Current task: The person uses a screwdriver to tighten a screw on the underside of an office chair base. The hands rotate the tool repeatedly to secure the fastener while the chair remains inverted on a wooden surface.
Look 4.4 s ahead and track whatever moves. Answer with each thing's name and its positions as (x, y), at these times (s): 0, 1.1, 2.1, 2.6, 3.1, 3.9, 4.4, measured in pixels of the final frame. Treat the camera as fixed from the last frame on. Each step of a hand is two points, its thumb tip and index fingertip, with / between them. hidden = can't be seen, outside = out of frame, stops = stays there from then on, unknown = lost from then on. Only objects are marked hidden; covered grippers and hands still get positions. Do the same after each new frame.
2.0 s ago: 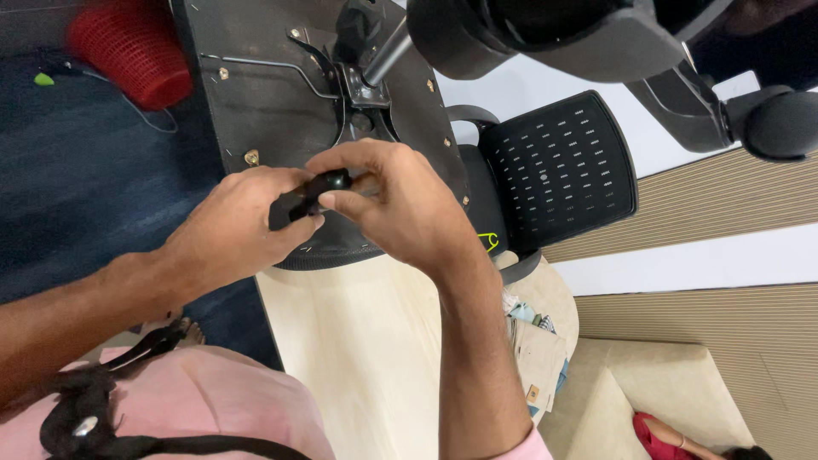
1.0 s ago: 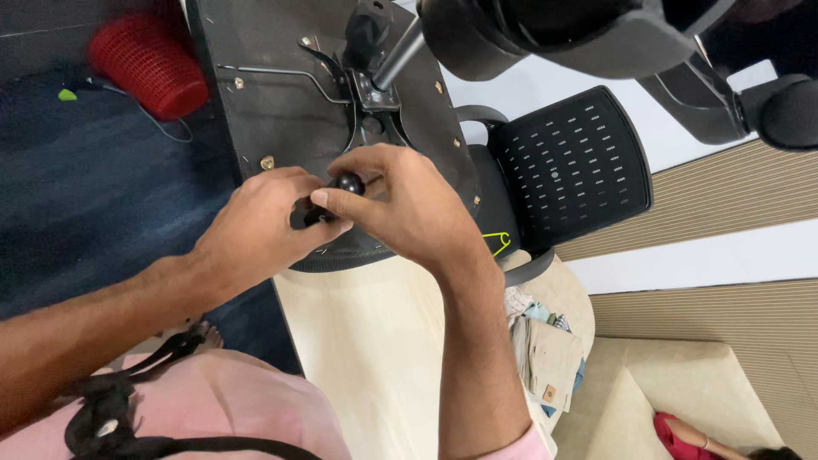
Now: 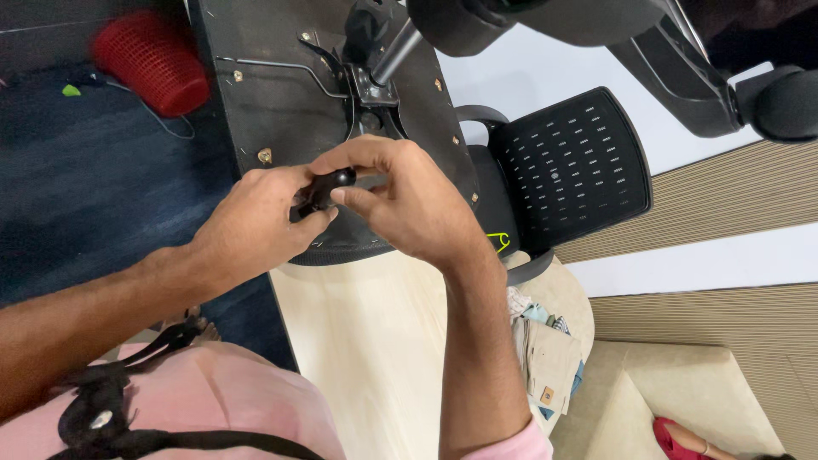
left hand: (332, 214)/(321, 201) (327, 210)/(316, 193) (334, 213)/(333, 187) (330, 213)/(326, 177) (325, 210)/(311, 184) (333, 213)/(328, 182) (337, 213)/(336, 186)
right hand: (326, 196)/(310, 160) (326, 202)/(314, 165) (317, 200)/(326, 169) (324, 193)/(325, 160) (313, 193)/(302, 161) (314, 195)/(313, 164) (316, 185)/(318, 143)

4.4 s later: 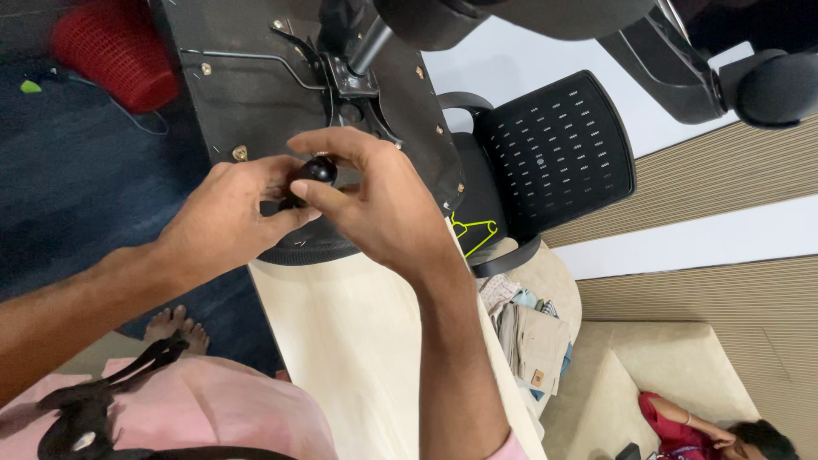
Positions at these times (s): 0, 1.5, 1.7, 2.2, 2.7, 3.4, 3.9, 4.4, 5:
left hand: (317, 210)/(315, 182) (305, 207)/(312, 178) (306, 213)/(292, 174) (301, 211)/(296, 171) (299, 212)/(289, 167) (309, 211)/(318, 176) (313, 216)/(312, 178) (304, 210)/(306, 177) (307, 215)/(305, 196)
right hand: (289, 182)/(291, 138) (302, 168)/(299, 131) (283, 170)/(290, 151) (287, 167)/(296, 144) (296, 169)/(303, 142) (312, 159)/(318, 124) (319, 172)/(321, 135) (314, 176)/(312, 139) (293, 183)/(285, 140)

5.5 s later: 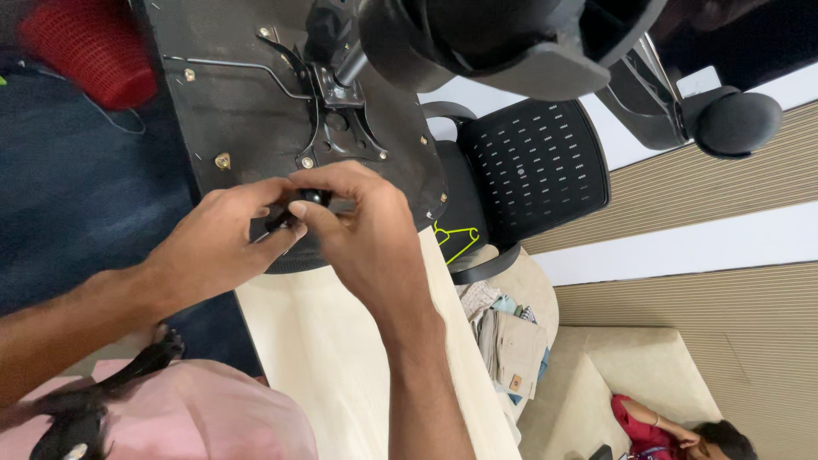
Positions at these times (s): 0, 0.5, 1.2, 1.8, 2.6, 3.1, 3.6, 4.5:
black T-handle screwdriver: (297, 207) (310, 219) (299, 202) (305, 202) (304, 201) (301, 208) (300, 212) (295, 212)
left hand: (304, 227)/(309, 199) (319, 246)/(318, 205) (310, 229)/(308, 193) (309, 232)/(314, 189) (306, 230)/(302, 186) (318, 245)/(309, 188) (314, 232)/(318, 204) (311, 228)/(316, 202)
right hand: (285, 196)/(283, 166) (302, 200)/(319, 192) (297, 178)/(318, 184) (303, 200)/(301, 172) (315, 181)/(344, 206) (310, 198)/(328, 174) (295, 195)/(328, 179) (313, 201)/(340, 208)

